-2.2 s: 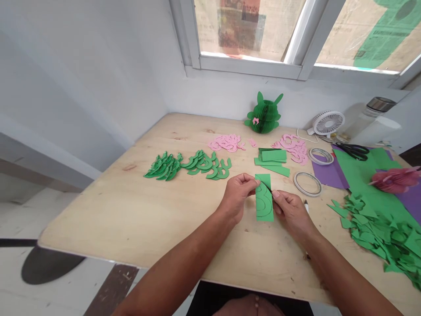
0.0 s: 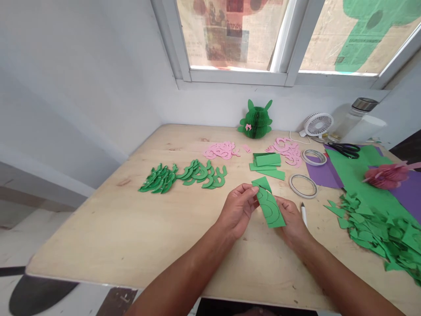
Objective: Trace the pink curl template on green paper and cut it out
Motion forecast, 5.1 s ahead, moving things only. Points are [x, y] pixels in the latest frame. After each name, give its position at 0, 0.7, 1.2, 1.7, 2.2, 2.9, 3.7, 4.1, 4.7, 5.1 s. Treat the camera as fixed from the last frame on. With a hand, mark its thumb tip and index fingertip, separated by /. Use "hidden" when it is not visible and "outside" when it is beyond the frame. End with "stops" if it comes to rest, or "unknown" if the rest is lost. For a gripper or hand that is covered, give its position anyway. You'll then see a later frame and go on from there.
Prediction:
green paper strip with traced curls: [269, 204] [270, 206] [269, 205] [269, 206] [268, 206] [265, 208] [262, 208] stops
right hand: [270, 197]/[263, 209] [269, 197]/[261, 204] [269, 197]/[261, 204] [270, 197]/[263, 207] [270, 197]/[261, 207] [268, 197]/[268, 215] [267, 198]/[272, 216] stops

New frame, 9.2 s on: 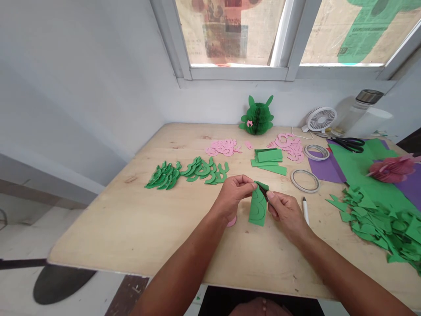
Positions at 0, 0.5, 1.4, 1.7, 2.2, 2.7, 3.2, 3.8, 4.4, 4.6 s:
green paper strip with traced curls: [259, 205] [255, 208] [252, 211] [252, 211] [257, 206] [261, 192] [259, 186] [259, 185] [258, 184] [256, 181]
small thread snips: [266, 195] [265, 194] [264, 193] [265, 194] [269, 190] [274, 191] [277, 189] [277, 189] [277, 187] [281, 185]
left hand: [259, 186]/[253, 188] [259, 188]/[253, 189] [258, 191]/[253, 191] [259, 191]/[254, 191] [260, 186]/[254, 189] [256, 178]/[250, 180] [260, 185]/[255, 187] [269, 192]/[264, 193] [267, 190]/[264, 191] [265, 188]/[263, 188]
right hand: [267, 192]/[274, 211] [266, 193]/[263, 207] [265, 195]/[263, 206] [266, 195]/[263, 205] [271, 190]/[265, 199] [264, 197]/[264, 199] [267, 193]/[269, 198] [269, 192]/[271, 198] [270, 190]/[268, 196] [273, 188]/[271, 193]

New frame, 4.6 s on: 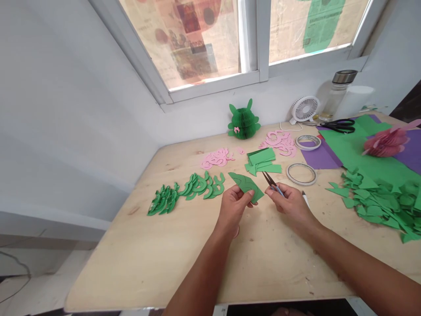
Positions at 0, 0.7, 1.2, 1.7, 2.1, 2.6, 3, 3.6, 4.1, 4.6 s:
small thread snips: [273, 184] [266, 193] stops
right hand: [265, 189]/[267, 195] [266, 189]/[261, 202] [263, 191]/[262, 207] [263, 192]/[269, 208] [264, 191]/[264, 207] stops

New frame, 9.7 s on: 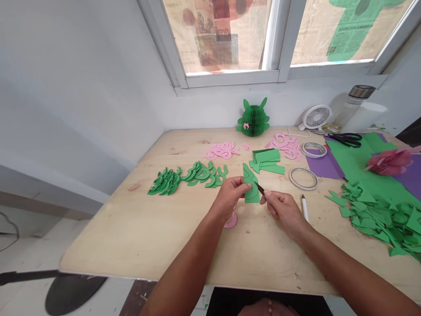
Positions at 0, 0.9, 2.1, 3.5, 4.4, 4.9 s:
green paper strip with traced curls: [251, 184] [252, 187] [250, 189] [250, 191] [256, 189] [260, 192]
left hand: [255, 185]/[253, 189] [255, 188]/[253, 192] [253, 187]/[247, 193] [252, 186]/[244, 191] [257, 185]/[248, 190] [260, 188]/[258, 188]
right hand: [265, 189]/[262, 205] [264, 191]/[262, 206] [262, 193]/[261, 207] [262, 194]/[261, 208] [267, 189]/[275, 209] [267, 188]/[274, 206]

